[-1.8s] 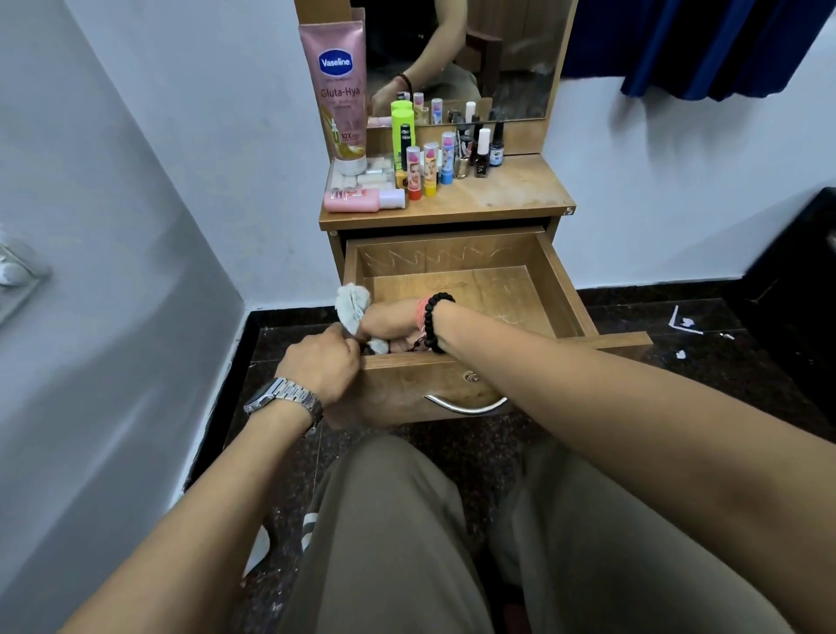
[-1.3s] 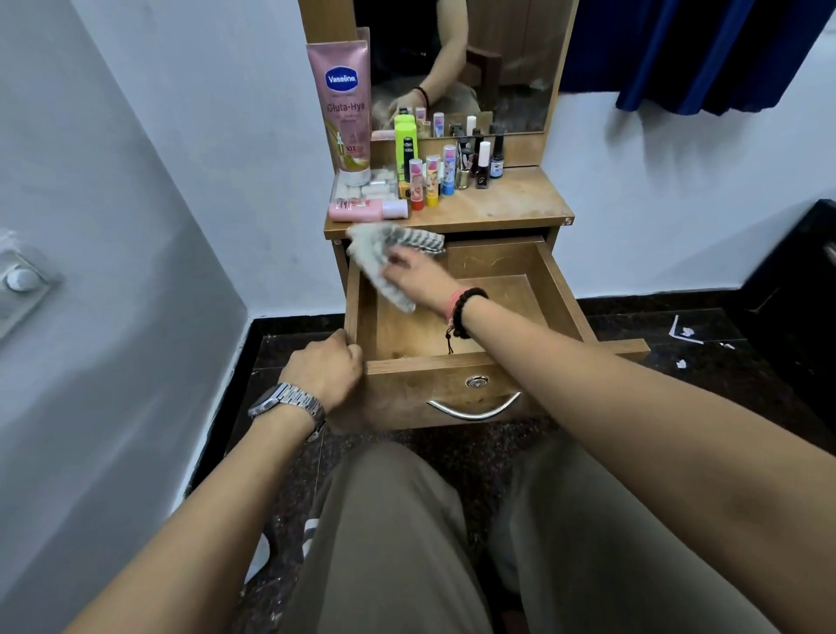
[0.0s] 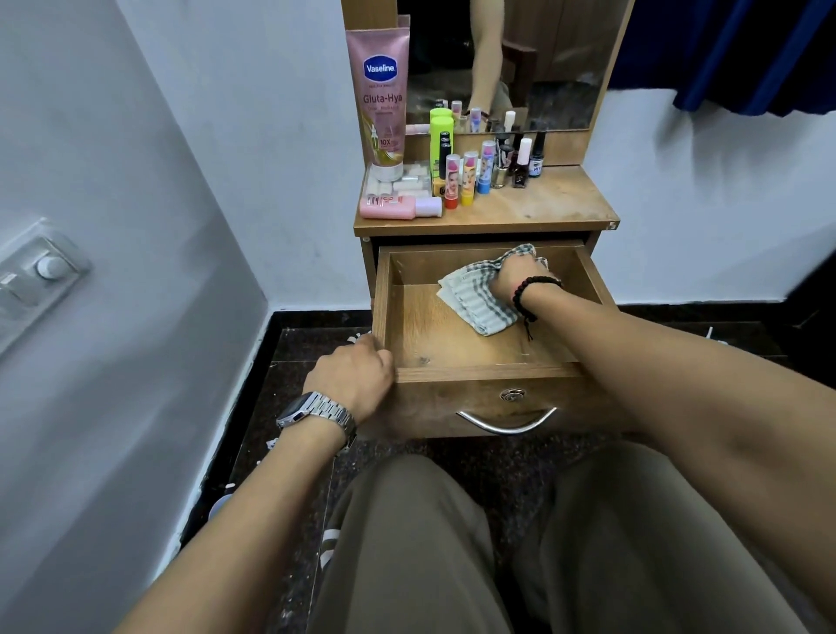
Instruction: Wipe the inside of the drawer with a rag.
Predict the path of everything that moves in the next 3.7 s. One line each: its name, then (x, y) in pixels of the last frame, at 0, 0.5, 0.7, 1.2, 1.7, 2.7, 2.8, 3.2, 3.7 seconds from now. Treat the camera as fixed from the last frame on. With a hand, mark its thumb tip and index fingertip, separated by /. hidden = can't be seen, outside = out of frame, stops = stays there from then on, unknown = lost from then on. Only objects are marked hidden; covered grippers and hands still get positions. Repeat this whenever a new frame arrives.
green and white checked rag: (481, 290) (422, 285) (419, 285) (416, 280) (416, 287) (424, 285) (423, 281) (491, 283) (574, 327)
right hand: (505, 275)/(509, 282) (429, 295)/(421, 295) (430, 297)/(409, 276) (428, 295)/(407, 268) (421, 300)/(410, 272) (416, 311)/(426, 267) (396, 312)/(403, 270) (501, 288)/(495, 273) (571, 323)/(586, 317)

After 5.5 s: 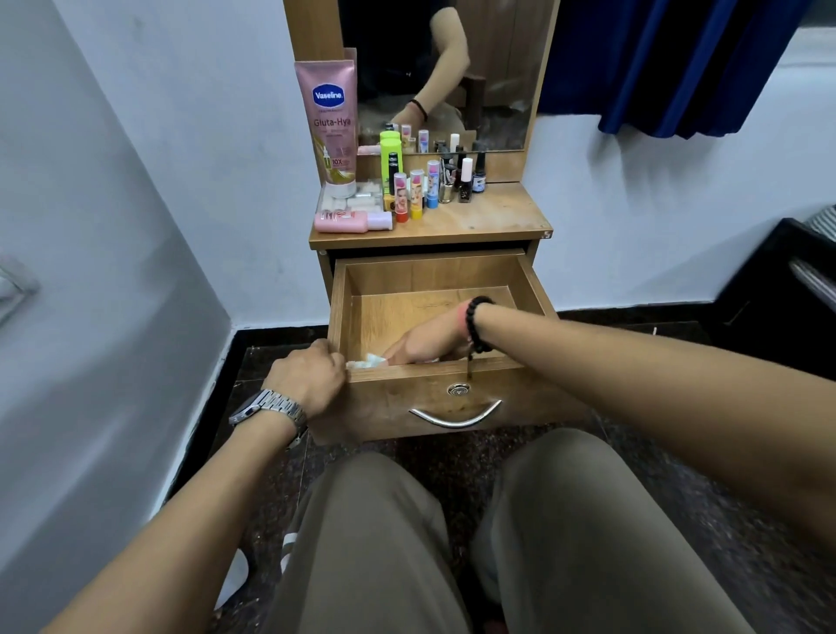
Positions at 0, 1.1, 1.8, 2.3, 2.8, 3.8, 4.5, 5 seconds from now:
green and white checked rag: (370, 362) (378, 359) (383, 343) (467, 352) (431, 350) (449, 328) (394, 355) (381, 356)
left hand: (332, 347)/(328, 356) (334, 347)/(328, 353) (332, 349)/(329, 356) (332, 348)/(330, 351) (332, 350)/(329, 353) (333, 355)/(328, 333) (332, 330)/(327, 355) (330, 332)/(326, 354)
right hand: (390, 377)/(389, 391) (364, 356)/(366, 353) (399, 354)/(383, 340) (495, 346)/(486, 342) (452, 348)/(453, 356) (465, 355)/(442, 336) (413, 369)/(394, 357) (364, 366)/(366, 338)

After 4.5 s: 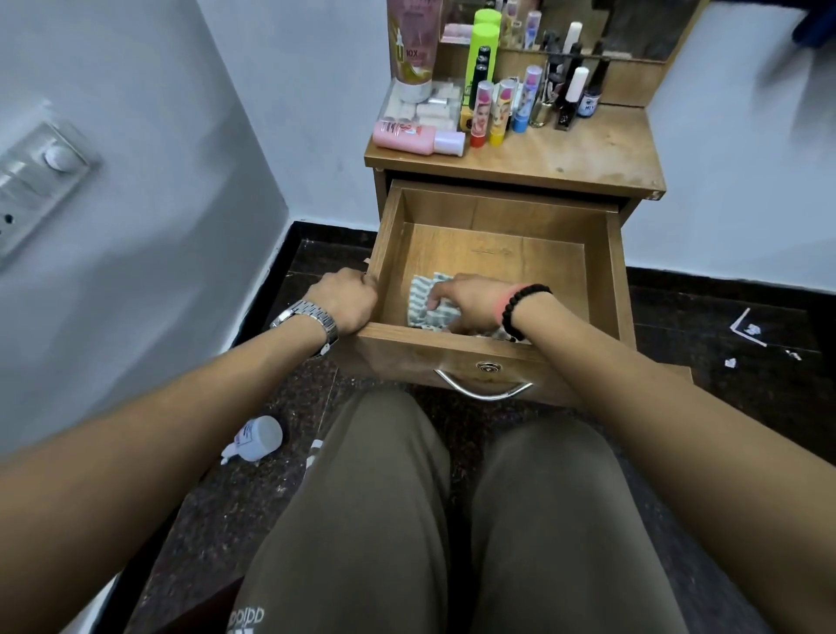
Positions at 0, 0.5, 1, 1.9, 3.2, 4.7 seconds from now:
green and white checked rag: (434, 305) (420, 303) (429, 281) (417, 296) (431, 298) (549, 304)
right hand: (449, 325)/(433, 306) (400, 310)/(408, 279) (411, 299)/(404, 253) (431, 307)/(393, 321) (441, 313)/(410, 330) (564, 306)/(555, 287)

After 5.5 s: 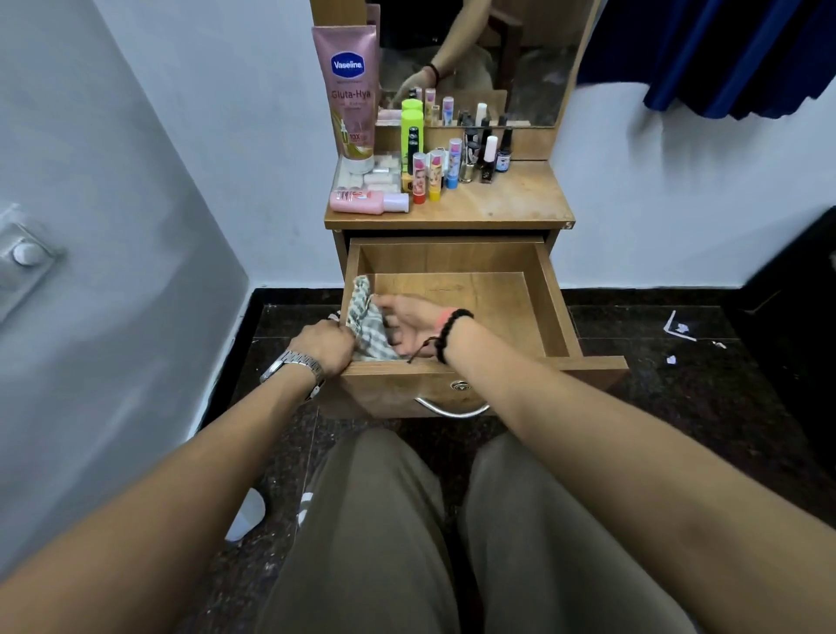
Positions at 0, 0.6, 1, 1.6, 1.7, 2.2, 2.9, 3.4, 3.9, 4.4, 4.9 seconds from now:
green and white checked rag: (368, 324) (349, 299) (357, 287) (352, 287) (353, 285) (354, 285) (357, 278) (353, 305) (570, 258) (530, 279) (586, 319)
right hand: (368, 303)/(369, 318) (340, 305)/(351, 298) (334, 284)/(349, 262) (328, 304)/(360, 282) (330, 298)/(362, 277) (332, 306)/(357, 286) (329, 290)/(360, 261) (348, 306)/(353, 311) (560, 230)/(542, 231) (530, 295)/(517, 272) (575, 289)/(559, 284)

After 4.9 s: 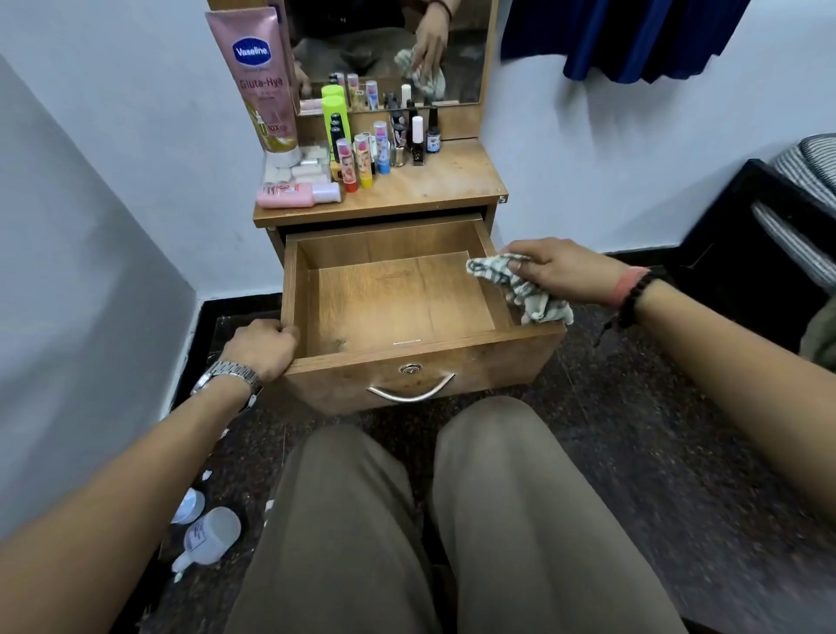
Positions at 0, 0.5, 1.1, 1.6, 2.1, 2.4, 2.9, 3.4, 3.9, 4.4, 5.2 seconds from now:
green and white checked rag: (522, 288) (367, 348) (371, 354) (367, 355) (426, 317) (416, 312) (441, 311) (450, 304) (410, 299) (430, 295) (434, 282)
left hand: (286, 329)/(289, 347) (284, 326)/(288, 338) (427, 343)/(396, 339) (419, 333)/(400, 335) (424, 292)/(418, 276) (418, 322)/(423, 282) (457, 335)/(466, 296) (467, 330)/(469, 292) (423, 307)/(414, 269) (425, 309)/(446, 278) (435, 304)/(446, 279)
right hand: (507, 260)/(494, 257) (336, 373)/(306, 332) (468, 340)/(484, 344) (473, 339)/(487, 342) (468, 336)/(484, 342) (460, 312)/(463, 323) (490, 299)/(466, 268) (490, 299)/(465, 265) (489, 298)/(465, 268) (490, 298)/(466, 261) (486, 299)/(464, 260)

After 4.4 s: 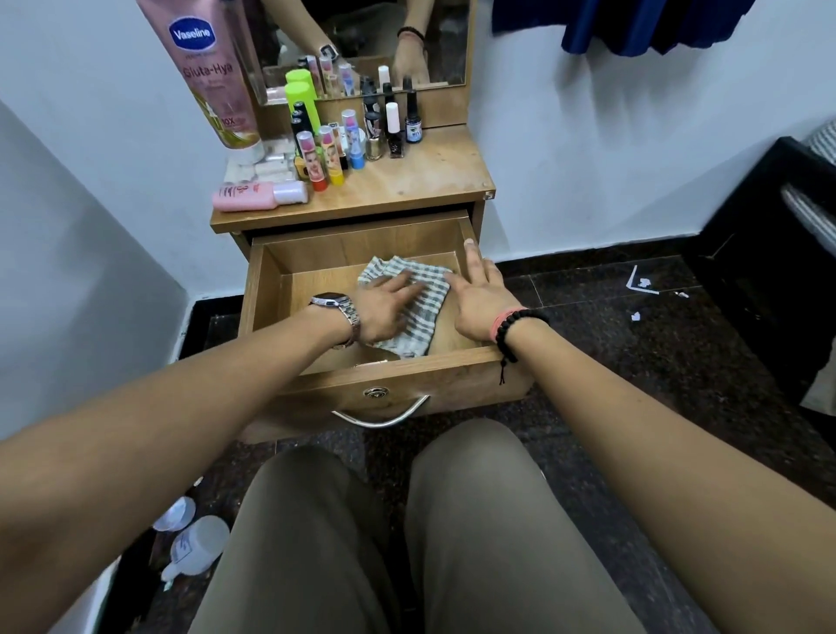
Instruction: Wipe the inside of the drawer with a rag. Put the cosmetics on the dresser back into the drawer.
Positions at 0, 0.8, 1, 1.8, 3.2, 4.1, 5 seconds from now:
green and white checked rag: (409, 303) (415, 288) (369, 319) (395, 521) (393, 482) (565, 98) (441, 130)
left hand: (402, 319)/(427, 283) (415, 313)/(429, 283) (346, 336)/(372, 319) (305, 388)/(396, 426) (366, 460)/(350, 418) (347, 361)/(347, 373) (342, 364)/(340, 382)
right hand: (474, 308)/(449, 264) (470, 308)/(447, 264) (472, 311)/(443, 271) (438, 426)/(416, 419) (482, 430)/(459, 388) (557, 132)/(562, 88) (404, 166)/(429, 127)

